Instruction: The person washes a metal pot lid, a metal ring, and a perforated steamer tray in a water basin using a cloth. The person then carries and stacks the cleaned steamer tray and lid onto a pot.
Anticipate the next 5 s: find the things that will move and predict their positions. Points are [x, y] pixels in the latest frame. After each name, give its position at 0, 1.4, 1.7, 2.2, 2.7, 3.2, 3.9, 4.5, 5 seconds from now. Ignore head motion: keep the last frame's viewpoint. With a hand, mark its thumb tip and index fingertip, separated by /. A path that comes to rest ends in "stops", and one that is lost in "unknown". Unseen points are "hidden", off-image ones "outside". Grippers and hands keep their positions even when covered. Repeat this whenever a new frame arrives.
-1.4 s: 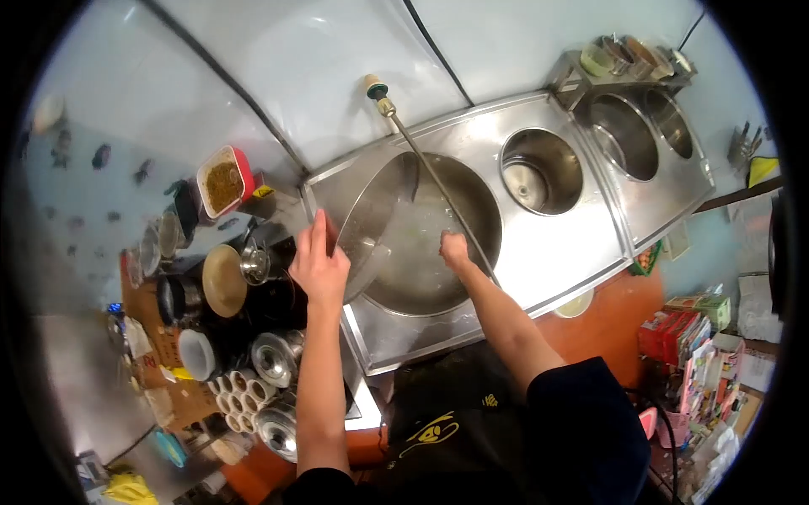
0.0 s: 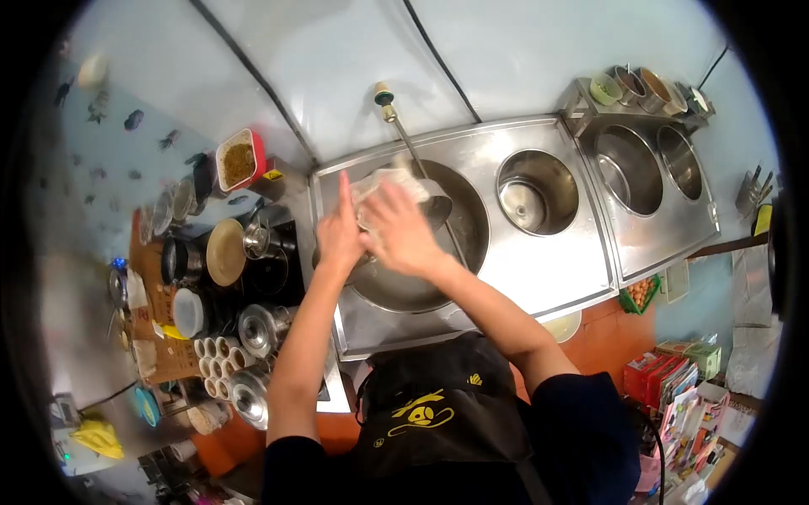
perforated metal steamer tray: [402, 212] [398, 226] [393, 230] [365, 239] [336, 235] [359, 253] [369, 257] [368, 259] [371, 266]
off-white cleaning cloth: [394, 189] [399, 196] [383, 191] [408, 163] [446, 249] [418, 245] [339, 265] [371, 272] [382, 215]
left hand: [363, 221]/[337, 174] [380, 271]/[362, 257] [369, 265]/[347, 249] [335, 292]/[314, 287] [297, 278]/[294, 274] [324, 270]/[328, 269] [313, 274]/[330, 272] [313, 274]/[326, 271] [314, 281]/[325, 273]
right hand: [364, 236]/[366, 204] [386, 211]/[392, 201] [374, 211]/[414, 210] [413, 166]/[403, 167] [473, 223]/[446, 233] [416, 278]/[419, 260] [335, 297]/[334, 273] [365, 295]/[368, 273] [378, 232]/[381, 215]

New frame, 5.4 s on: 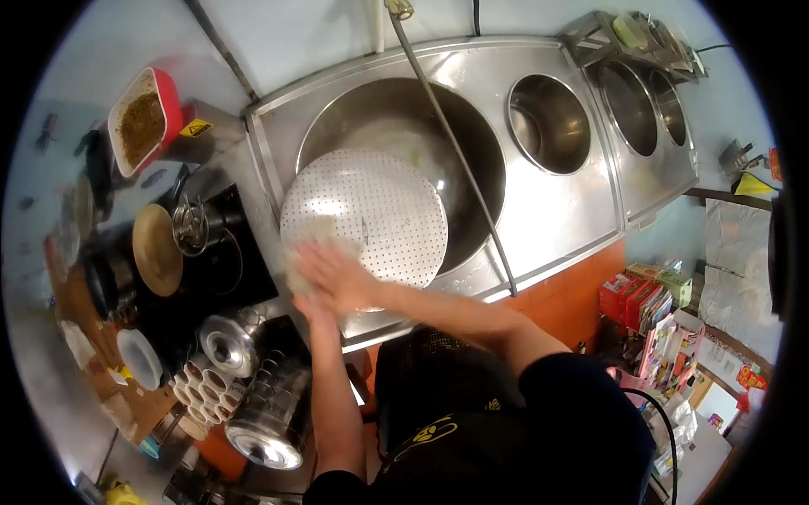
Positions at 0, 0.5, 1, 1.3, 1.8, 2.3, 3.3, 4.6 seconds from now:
perforated metal steamer tray: [364, 227] [360, 232] [382, 233] [436, 228] [422, 277] [384, 266] [369, 264] [361, 263]
off-white cleaning cloth: [311, 246] [364, 279] [477, 246] [474, 279] [469, 210] [465, 189] [372, 324] [336, 309]
left hand: [290, 281]/[304, 260] [288, 271]/[306, 258] [289, 222]/[377, 190] [307, 272]/[388, 191] [370, 360]/[322, 311] [353, 330]/[334, 309] [340, 330]/[302, 293] [314, 310]/[301, 303]
right hand: [313, 294]/[300, 263] [364, 324]/[362, 293] [474, 286]/[468, 265] [534, 241]/[490, 238] [477, 137]/[454, 149] [451, 187]/[452, 178] [394, 335]/[378, 320] [335, 313]/[334, 306]

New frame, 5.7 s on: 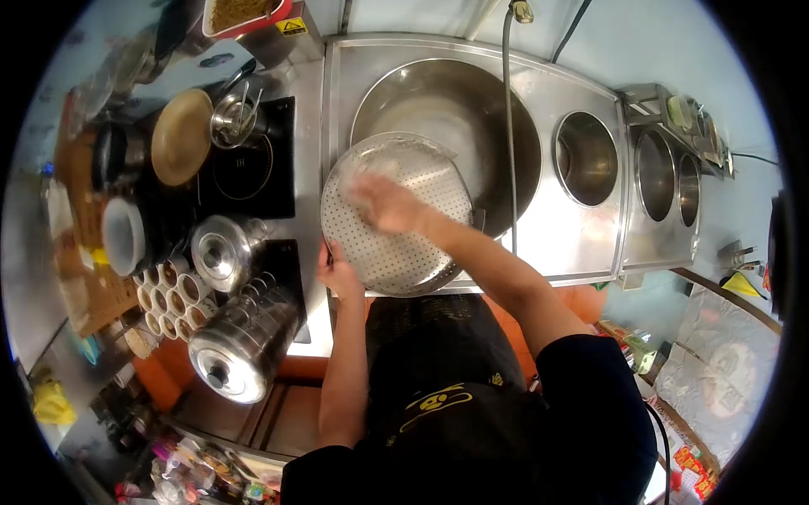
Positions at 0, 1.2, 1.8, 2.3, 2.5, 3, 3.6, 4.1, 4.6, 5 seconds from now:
perforated metal steamer tray: [398, 215] [398, 218] [402, 221] [394, 227] [402, 219] [463, 357] [365, 490] outside outside outside
off-white cleaning cloth: [369, 181] [353, 183] [385, 280] [502, 202] [566, 214] hidden hidden hidden hidden outside
left hand: [334, 241]/[328, 233] [331, 246]/[327, 238] [337, 248]/[330, 240] [324, 265]/[316, 253] [312, 283]/[306, 268] [372, 460]/[368, 425] outside outside outside/[364, 499] outside
right hand: [365, 209]/[356, 184] [360, 218]/[344, 198] [368, 265]/[370, 271] [521, 198]/[512, 187] [606, 232]/[586, 206] [495, 336]/[463, 329] [366, 492]/[357, 479] outside outside outside

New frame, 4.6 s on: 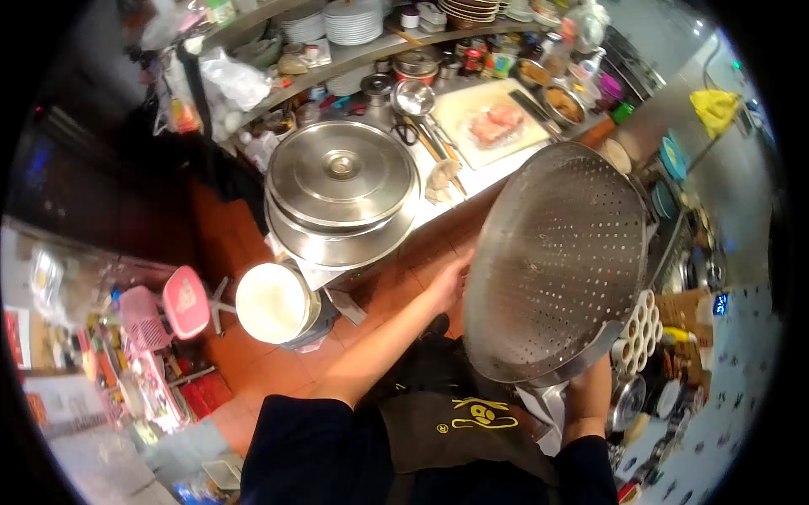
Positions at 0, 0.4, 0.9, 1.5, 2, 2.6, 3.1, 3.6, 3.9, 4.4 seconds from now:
perforated metal steamer tray: [556, 265] [476, 204] [359, 165] [344, 172] [340, 170] stops
off-white cleaning cloth: hidden [501, 160] [332, 131] [319, 143] [320, 138] [321, 136] [309, 132] [278, 167] [371, 177] [462, 193]
left hand: [468, 252]/[481, 264] [349, 252]/[342, 249] [293, 214]/[272, 210] [289, 222]/[264, 214] [292, 222]/[271, 218] [291, 205]/[265, 206] [289, 205]/[285, 206] stops
right hand: [575, 253]/[567, 245] [485, 174]/[480, 155] [325, 152]/[326, 136] [310, 161]/[307, 146] [306, 149]/[311, 147] [312, 130]/[320, 131] [306, 126]/[306, 130] [286, 181]/[286, 177] [382, 171]/[383, 178] [494, 162]/[479, 162]

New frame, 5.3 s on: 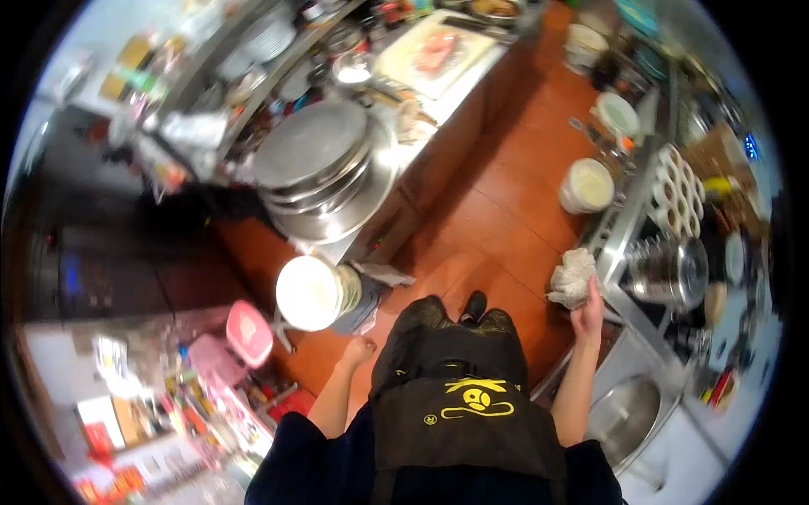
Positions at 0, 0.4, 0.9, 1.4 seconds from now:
off-white cleaning cloth: [573, 278] [548, 430] [463, 503] outside
left hand: [373, 345]/[373, 347] [386, 318]/[382, 321] [453, 347]/[451, 348] [457, 373]/[454, 367]
right hand: [595, 278]/[583, 267] [561, 436]/[557, 423] outside/[471, 504] outside

